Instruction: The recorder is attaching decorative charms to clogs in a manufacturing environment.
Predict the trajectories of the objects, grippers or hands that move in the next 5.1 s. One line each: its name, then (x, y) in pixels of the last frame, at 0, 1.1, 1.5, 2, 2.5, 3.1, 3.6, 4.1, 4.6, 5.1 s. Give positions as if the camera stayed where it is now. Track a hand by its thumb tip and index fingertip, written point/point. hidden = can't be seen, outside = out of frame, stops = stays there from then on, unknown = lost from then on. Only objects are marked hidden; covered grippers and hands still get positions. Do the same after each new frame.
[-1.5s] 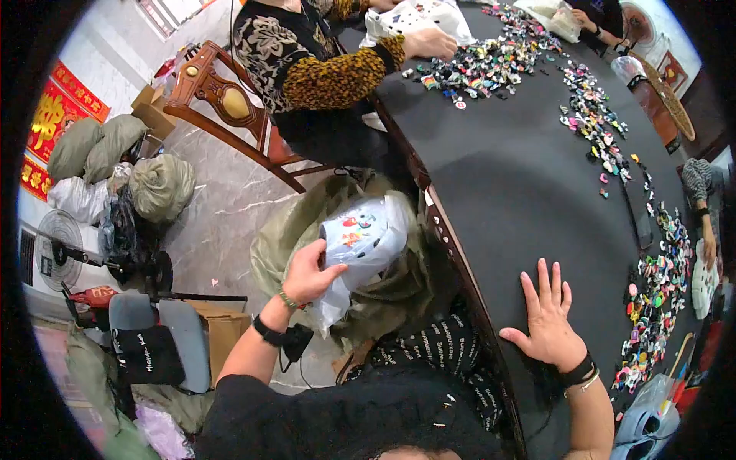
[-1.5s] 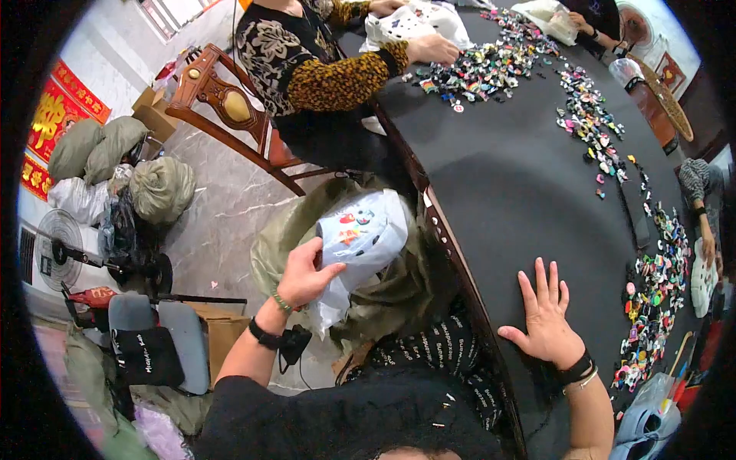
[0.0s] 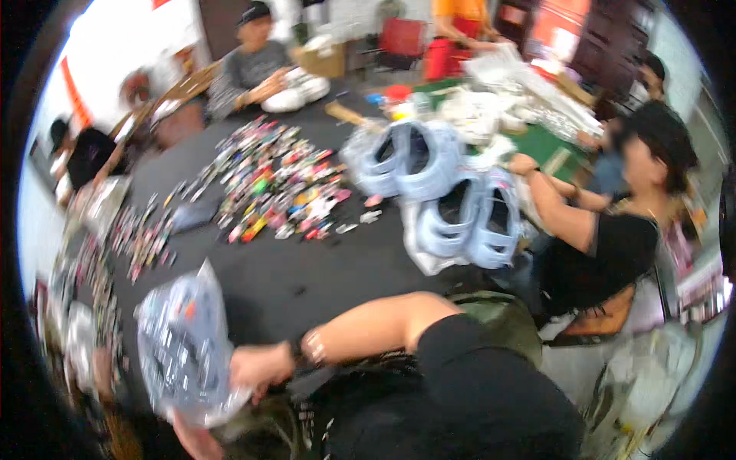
light blue clog with flower charms: (167, 345) (199, 334) (191, 343) (188, 343) (188, 345) (189, 338) (179, 339) (180, 348) (181, 347) (191, 338)
light blue clog with cherry charm: (205, 339) (215, 297) (199, 319) (198, 318) (197, 320) (195, 313) (183, 317) (188, 326) (191, 320) (200, 309)
clear plastic zip bag: (190, 347) (215, 324) (207, 336) (204, 334) (204, 336) (203, 331) (192, 332) (197, 341) (199, 338) (203, 331)
left hand: (181, 394)/(178, 379) (236, 404)/(251, 403) (238, 406)/(258, 413) (239, 405)/(261, 409) (236, 404)/(258, 412) (165, 448)/(137, 441) (112, 355)/(107, 348) (259, 410)/(229, 399) (254, 409)/(244, 400) (246, 419)/(236, 412)
right hand: (239, 393)/(240, 395) (319, 271)/(313, 253) (277, 411)/(260, 403) (256, 409)/(249, 408) (257, 408)/(247, 408) (265, 400)/(258, 400) (252, 403)/(246, 402) (261, 403)/(251, 401) (256, 393)/(249, 392) (279, 337)/(276, 337)

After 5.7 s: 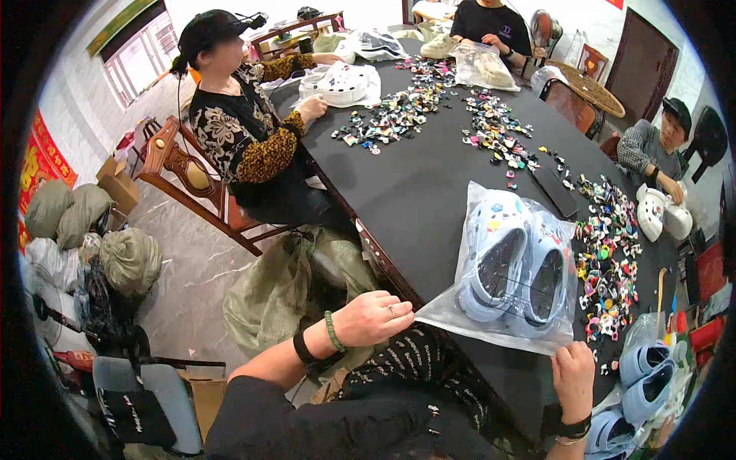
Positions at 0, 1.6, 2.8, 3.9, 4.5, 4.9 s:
light blue clog with cherry charm: (546, 276) (541, 269) (536, 253) (548, 278) (545, 280) (542, 278)
clear plastic zip bag: (512, 274) (506, 273) (495, 281) (512, 281) stops
pair of white clogs on a plastic bag: (340, 85) (340, 85) (418, 172) (429, 173) stops
left hand: (399, 328)/(408, 317) (479, 348)/(487, 335) (401, 172)/(394, 143) (403, 159)/(406, 140) (467, 352)/(478, 335) (480, 336)/(490, 323)
right hand: (554, 359)/(561, 362) (567, 356)/(571, 352) (521, 295)/(521, 272) (540, 347)/(546, 337) (502, 350)/(509, 343) (499, 358)/(504, 353)

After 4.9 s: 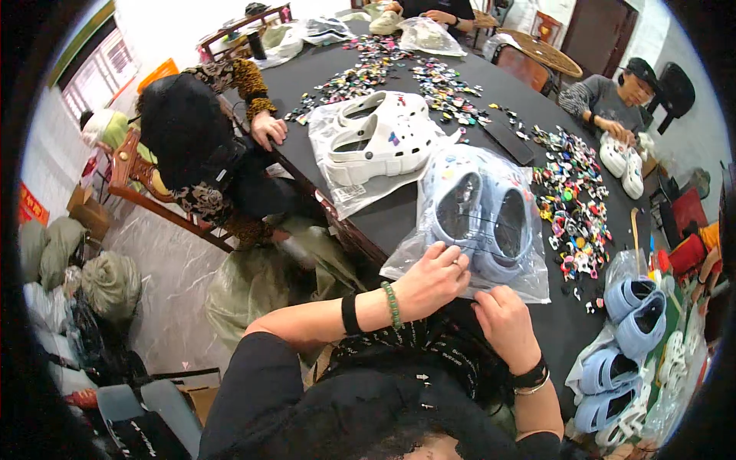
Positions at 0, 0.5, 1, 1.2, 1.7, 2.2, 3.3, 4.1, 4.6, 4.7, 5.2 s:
light blue clog with flower charms: (455, 205) (456, 204) (457, 203) (454, 207) (456, 202) (462, 186) (454, 307) (479, 326) (559, 340) (587, 354) (634, 305)
light blue clog with cherry charm: (506, 221) (507, 218) (509, 219) (508, 222) (509, 221) (514, 205) (531, 298) (552, 307) hidden hidden hidden
clear plastic zip bag: (474, 228) (476, 228) (480, 226) (481, 226) (485, 225) (497, 215) (504, 328) (491, 254) (504, 241) (505, 224) (485, 257)
left hand: (454, 287)/(462, 273) (441, 299)/(442, 293) (455, 278)/(462, 266) (448, 288)/(451, 278) (447, 278)/(467, 259) (480, 247)/(499, 233) (434, 190)/(456, 229) (440, 164)/(433, 172) (435, 168)/(430, 171) (434, 165)/(429, 168) (441, 184)/(435, 185)
right hand: (478, 307)/(482, 300) (475, 309)/(479, 304) (477, 305)/(475, 286) (484, 308)/(485, 298) (477, 311)/(478, 300) (476, 265)/(480, 232) (509, 393)/(523, 358) (541, 412)/(549, 399) (586, 438)/(611, 396) (588, 440)/(613, 400) (611, 399)/(635, 361)

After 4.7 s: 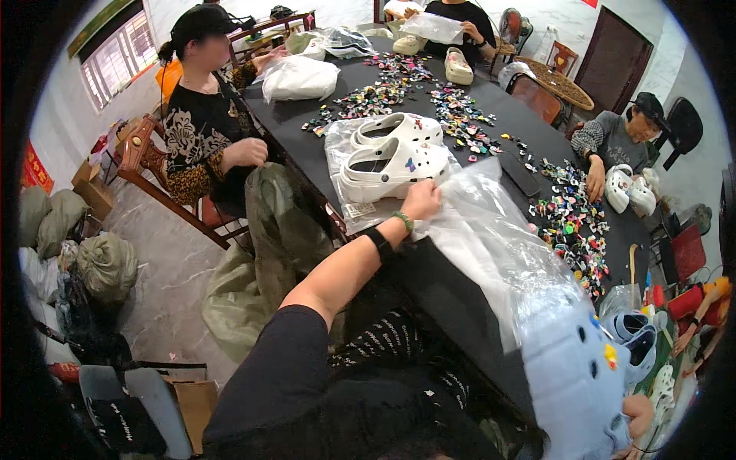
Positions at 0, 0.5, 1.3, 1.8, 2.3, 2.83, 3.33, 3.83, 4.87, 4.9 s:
light blue clog with flower charms: (575, 379) (620, 337) (456, 260) (456, 249) (490, 244) (494, 261) (491, 252) stops
light blue clog with cherry charm: hidden hidden (506, 291) (505, 289) (492, 301) (468, 310) (486, 312) (480, 312) (472, 307) (471, 307)
clear plastic zip bag: (506, 253) (479, 283) (441, 279) stops
small orange shoe charm: hidden hidden (526, 291) (521, 291) (507, 311) (488, 326) (495, 327) (492, 327) hidden hidden
left hand: (443, 190)/(438, 193) (448, 210)/(442, 209) (449, 278)/(455, 266) (477, 300)/(444, 272) (471, 279)/(467, 266) (466, 281)/(470, 275) (477, 293)/(477, 283) (504, 305)/(487, 314) stops
right hand: outside/(598, 424) (596, 422)/(620, 388) (430, 335)/(447, 308) (431, 348)/(441, 310) (445, 357)/(453, 327) (484, 338)/(500, 326) (524, 334)/(531, 324) (498, 337)/(507, 328) stops

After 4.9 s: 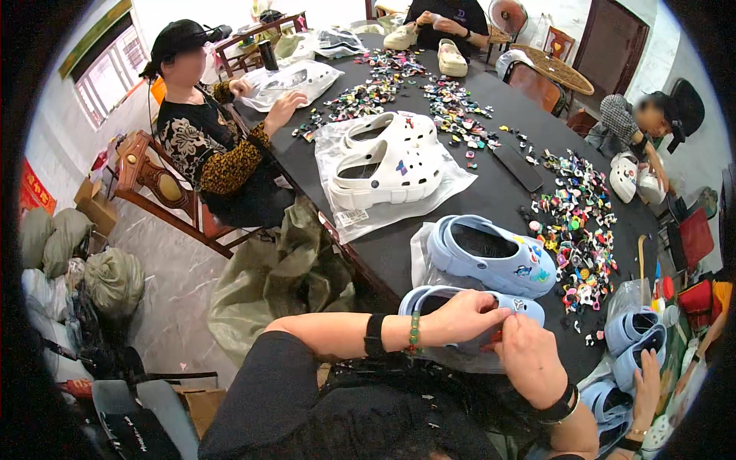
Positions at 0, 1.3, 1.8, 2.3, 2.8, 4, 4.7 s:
light blue clog with cherry charm: (471, 316) (472, 320) (480, 314) (484, 321) (482, 320) (485, 325) (480, 327)
small orange shoe charm: hidden hidden hidden (545, 343) (563, 299) (563, 299) hidden
left hand: (510, 311)/(486, 321) (502, 311)/(486, 314) (499, 308)/(490, 313) (503, 317)/(503, 312) (503, 313)/(505, 308) (517, 247)/(512, 259) (522, 256)/(514, 266)
right hand: (499, 343)/(510, 334) (499, 350)/(503, 351) (488, 365)/(493, 363) (555, 342)/(558, 341) (505, 333)/(517, 323) (500, 337)/(515, 323) (520, 290)/(522, 286)

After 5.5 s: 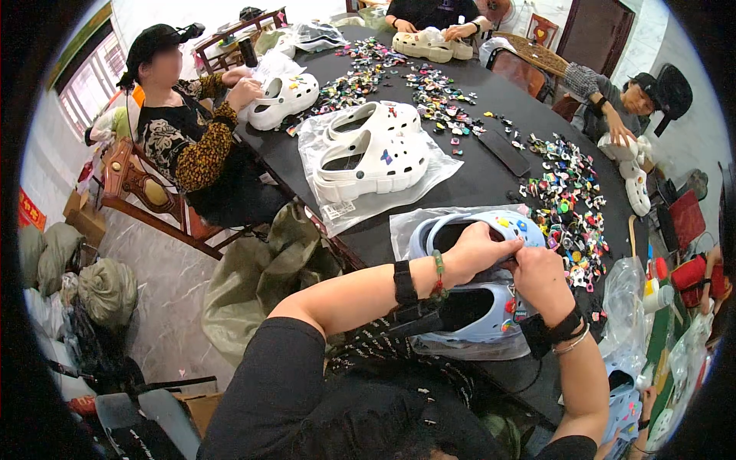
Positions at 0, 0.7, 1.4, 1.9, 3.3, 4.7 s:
light blue clog with flower charms: (477, 236) (478, 237) (485, 238) (474, 235) (471, 249) (614, 275)
light blue clog with cherry charm: (469, 313) (469, 313) (469, 313) (469, 313) (465, 309) (585, 351)
clear plastic zip bag: (449, 276) (449, 276) (449, 276) (449, 276) (459, 281) (569, 198)
left hand: (519, 244)/(518, 237) (505, 242)/(505, 232) (517, 240)/(512, 240) (521, 241)/(521, 227) (409, 239)/(401, 240) (539, 213)/(564, 229)
right hand: (520, 260)/(522, 265) (512, 264)/(512, 265) (558, 281)/(558, 285) (518, 278)/(528, 256) (499, 272)/(493, 267) (623, 308)/(622, 305)

